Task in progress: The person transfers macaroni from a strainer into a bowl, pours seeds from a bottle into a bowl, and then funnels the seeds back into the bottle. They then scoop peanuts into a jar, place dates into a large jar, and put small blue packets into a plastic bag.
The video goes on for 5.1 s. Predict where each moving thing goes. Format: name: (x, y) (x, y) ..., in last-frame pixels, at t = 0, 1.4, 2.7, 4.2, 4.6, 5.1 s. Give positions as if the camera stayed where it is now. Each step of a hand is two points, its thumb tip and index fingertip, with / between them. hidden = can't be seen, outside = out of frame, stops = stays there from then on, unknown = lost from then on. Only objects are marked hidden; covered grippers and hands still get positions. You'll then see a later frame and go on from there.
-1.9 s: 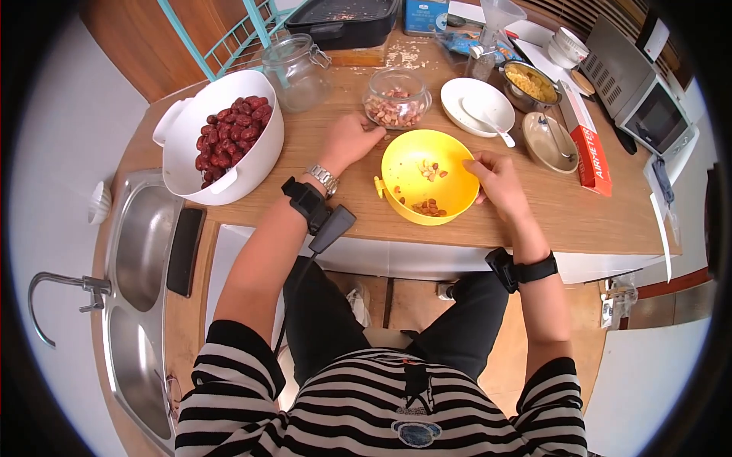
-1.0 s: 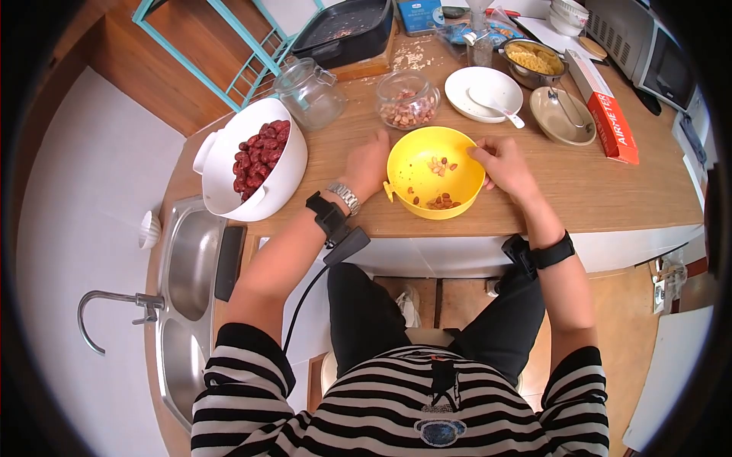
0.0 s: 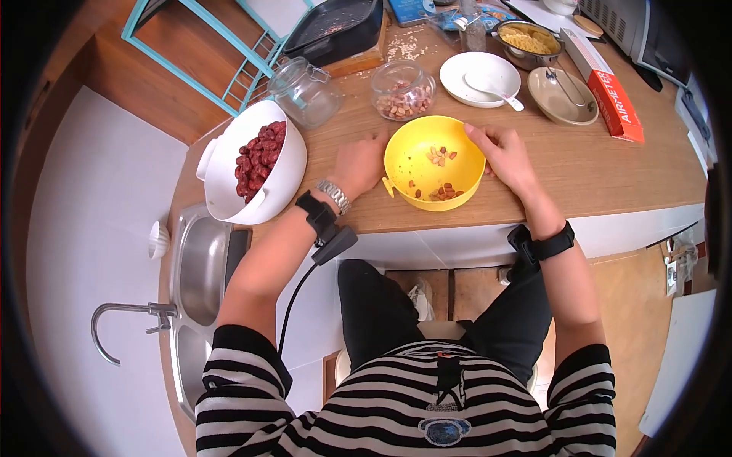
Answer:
yellow plastic bowl: (433, 163) (433, 163) (433, 163) (452, 198) (416, 282) (419, 276)
left hand: (387, 155)/(381, 144) (374, 162)/(370, 162) (390, 123)/(391, 120) (380, 157)/(374, 133) (389, 185)/(389, 154) (388, 283)/(407, 270)
right hand: (468, 128)/(471, 146) (470, 130)/(474, 148) (469, 129)/(470, 145) (480, 161)/(475, 171) (447, 258)/(449, 261) (449, 254)/(451, 253)

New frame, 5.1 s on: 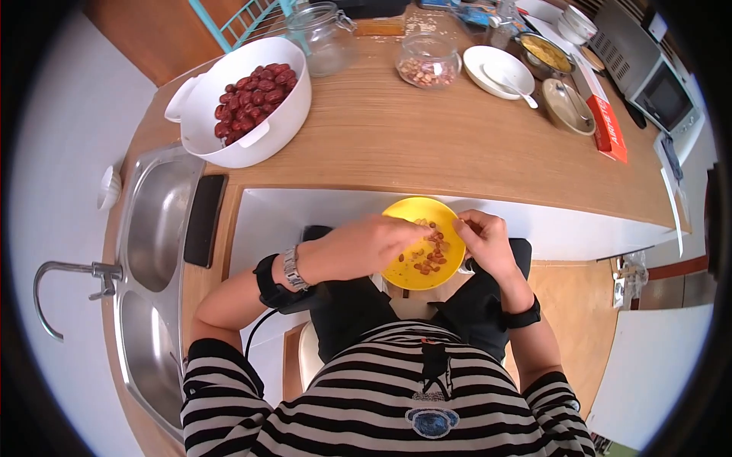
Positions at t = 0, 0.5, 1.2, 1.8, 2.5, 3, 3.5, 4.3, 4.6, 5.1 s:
yellow plastic bowl: (420, 243) (454, 155) (435, 126) (435, 126) (436, 127) (430, 120) (401, 99) (381, 89) (377, 98) (380, 108)
white soup spoon: (510, 83) (510, 83) (510, 82) (505, 79) (461, 72) (423, 96) (421, 89) (419, 104) (394, 120) (404, 104)
left hand: (410, 242)/(430, 230) (376, 136)/(374, 131) (392, 148)/(374, 120) (391, 145)/(373, 124) (404, 100)/(387, 111) (388, 105)/(381, 110) (360, 101)/(352, 95) (344, 85)/(338, 68) (340, 100)/(328, 88) (341, 113)/(342, 117)
right hand: (458, 223)/(456, 223) (504, 141)/(495, 150) (528, 80)/(541, 84) (521, 90)/(523, 96) (486, 35)/(477, 35) (455, 70)/(443, 70) (455, 72)/(444, 71) (447, 82)/(441, 84) (432, 95)/(424, 102) (446, 75)/(437, 81)

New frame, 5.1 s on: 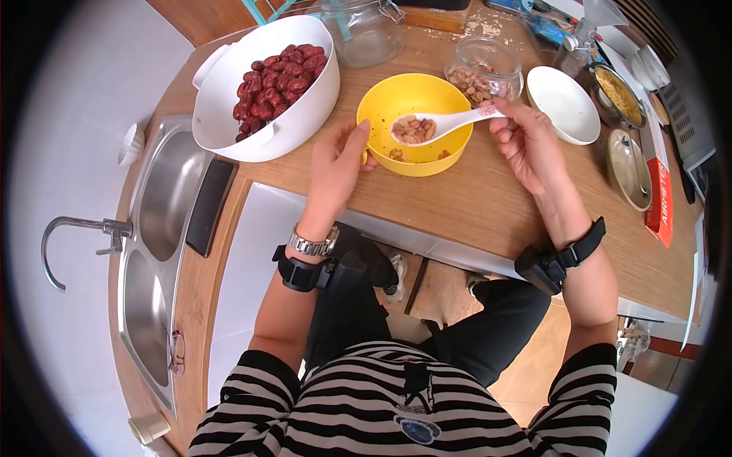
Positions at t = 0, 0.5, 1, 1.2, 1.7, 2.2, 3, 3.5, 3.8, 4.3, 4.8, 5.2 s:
yellow plastic bowl: (414, 125) (415, 124) (403, 111) (407, 114) (417, 119) (415, 107) (408, 110) (393, 114) (393, 107) (408, 123) (398, 127) (399, 131)
white soup spoon: (445, 122) (530, 52) (503, 56) (464, 97) (438, 132) (463, 126) (424, 136) (453, 121) (439, 132) (418, 144) (509, 54) (538, 41)
left hand: (364, 125)/(367, 126) (379, 133)/(372, 145) (373, 143)/(379, 135) (370, 143)/(375, 133) (378, 136)/(377, 131) (383, 117)/(364, 102) (361, 122)/(365, 117) (348, 119)/(350, 115) (361, 105)/(350, 103) (355, 120)/(362, 122) (345, 129)/(361, 146) (347, 129)/(364, 145)
right hand: (502, 103)/(489, 107) (576, 67)/(561, 59) (569, 77)/(548, 58) (520, 99)/(498, 88) (488, 133)/(470, 127) (490, 120)/(478, 118) (485, 115)/(466, 121) (494, 108)/(476, 108) (477, 124)/(462, 122) (479, 122)/(459, 130) (575, 77)/(555, 65) (565, 73)/(555, 53)

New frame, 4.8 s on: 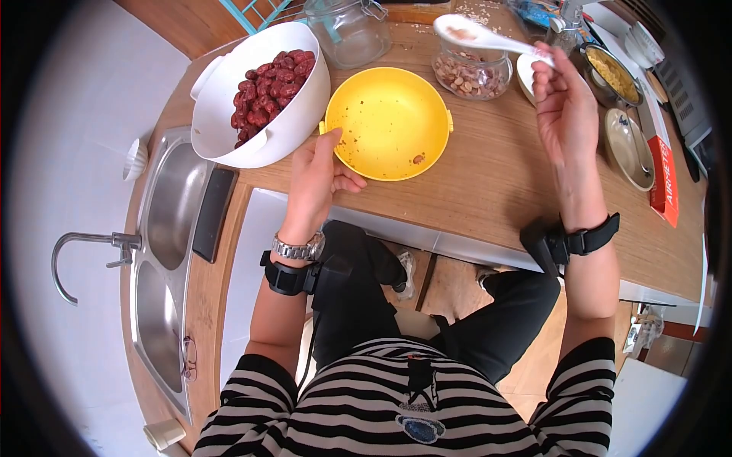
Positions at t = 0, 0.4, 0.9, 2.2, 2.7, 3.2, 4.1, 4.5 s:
yellow plastic bowl: (387, 123) (388, 128) (386, 126) (397, 123) (388, 125) (400, 125) (416, 133) (424, 139)
white soup spoon: (491, 40) (518, 23) (445, 117) (430, 125) (423, 141) (425, 123) (530, 40) (561, 91)
left hand: (334, 129)/(353, 145) (336, 129)/(355, 143) (338, 123)/(357, 139) (347, 121)/(365, 136) (337, 115)/(356, 137) (347, 119)/(368, 138) (364, 130)/(387, 148) (373, 133)/(397, 155)
right hand: (560, 56)/(538, 46) (548, 52)/(537, 34) (479, 108)/(461, 104) (477, 98)/(458, 104) (469, 105)/(453, 117) (492, 86)/(468, 94) (593, 57)/(574, 46) (594, 102)/(582, 97)

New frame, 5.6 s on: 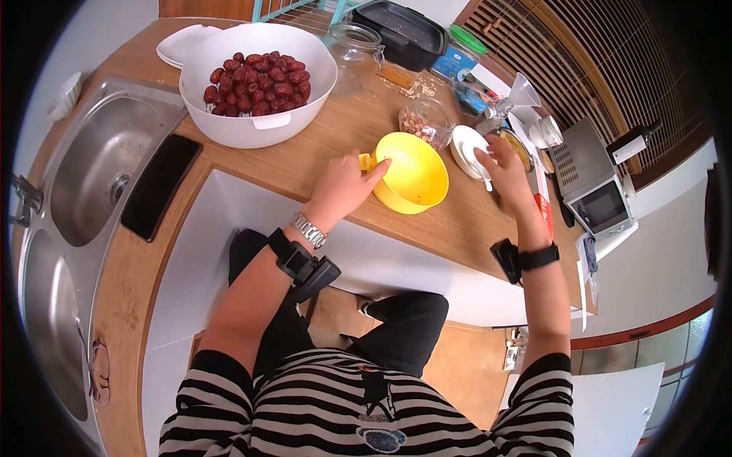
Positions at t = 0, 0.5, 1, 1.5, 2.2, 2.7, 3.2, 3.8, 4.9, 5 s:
yellow plastic bowl: (408, 173) (405, 175) (401, 176) (410, 153) (430, 101) stops
small round glass jar of peanuts: (427, 123) (423, 120) (430, 136) (417, 145) (434, 94) stops
large clip-top glass jar: (352, 57) (352, 57) (352, 57) (352, 57) (352, 57) (351, 54) (372, 81) (448, 181) (458, 171) (458, 171)
left hand: (388, 164)/(358, 172) (391, 193)/(361, 152) (386, 203)/(363, 149) (386, 200)/(360, 146) (388, 194)/(358, 148) (388, 192)/(357, 151) (385, 186)/(357, 153) (382, 185)/(359, 158) (380, 179)/(358, 158) (375, 168)/(354, 158)
right hand: (475, 152)/(488, 139) (422, 139)/(440, 129) (438, 171)/(454, 167) (418, 171)/(438, 160) (428, 107)/(446, 106) (352, 65)/(368, 44) (376, 100)/(399, 83) (461, 222)/(483, 191) (500, 152)/(510, 162) (489, 158)/(498, 168)

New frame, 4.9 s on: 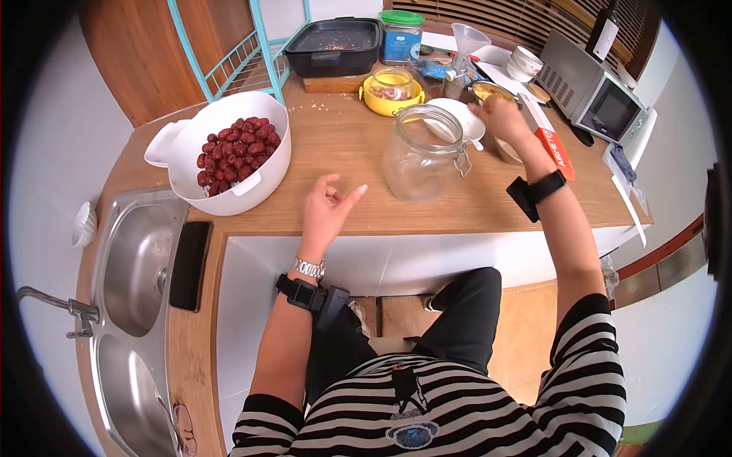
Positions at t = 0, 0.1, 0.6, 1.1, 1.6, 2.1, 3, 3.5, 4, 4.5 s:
white soup spoon: (467, 136) (467, 136) (466, 133) (456, 126) (446, 78) (347, 152) (348, 149) (347, 201) (341, 210) (324, 177)
white colander of red dates: (230, 153) (230, 153) (230, 153) (235, 150) (283, 162) (293, 163) (287, 172) (286, 171) (290, 170) (291, 180)
left hand: (360, 189)/(338, 179) (348, 183)/(333, 180) (220, 180)/(251, 184) (240, 182)/(246, 172) (270, 214)/(286, 205) (271, 221)/(291, 209) (280, 260)/(279, 232) (274, 254)/(268, 225) (268, 250)/(264, 223) (268, 241)/(286, 231)
right hand: (468, 109)/(485, 113) (463, 119)/(480, 124) (478, 122)/(478, 134) (479, 121)/(474, 125) (483, 111)/(469, 113) (365, 159)/(362, 158) (374, 173)/(375, 172) (364, 194)/(364, 196) (367, 199)/(360, 209) (370, 171)/(357, 181)

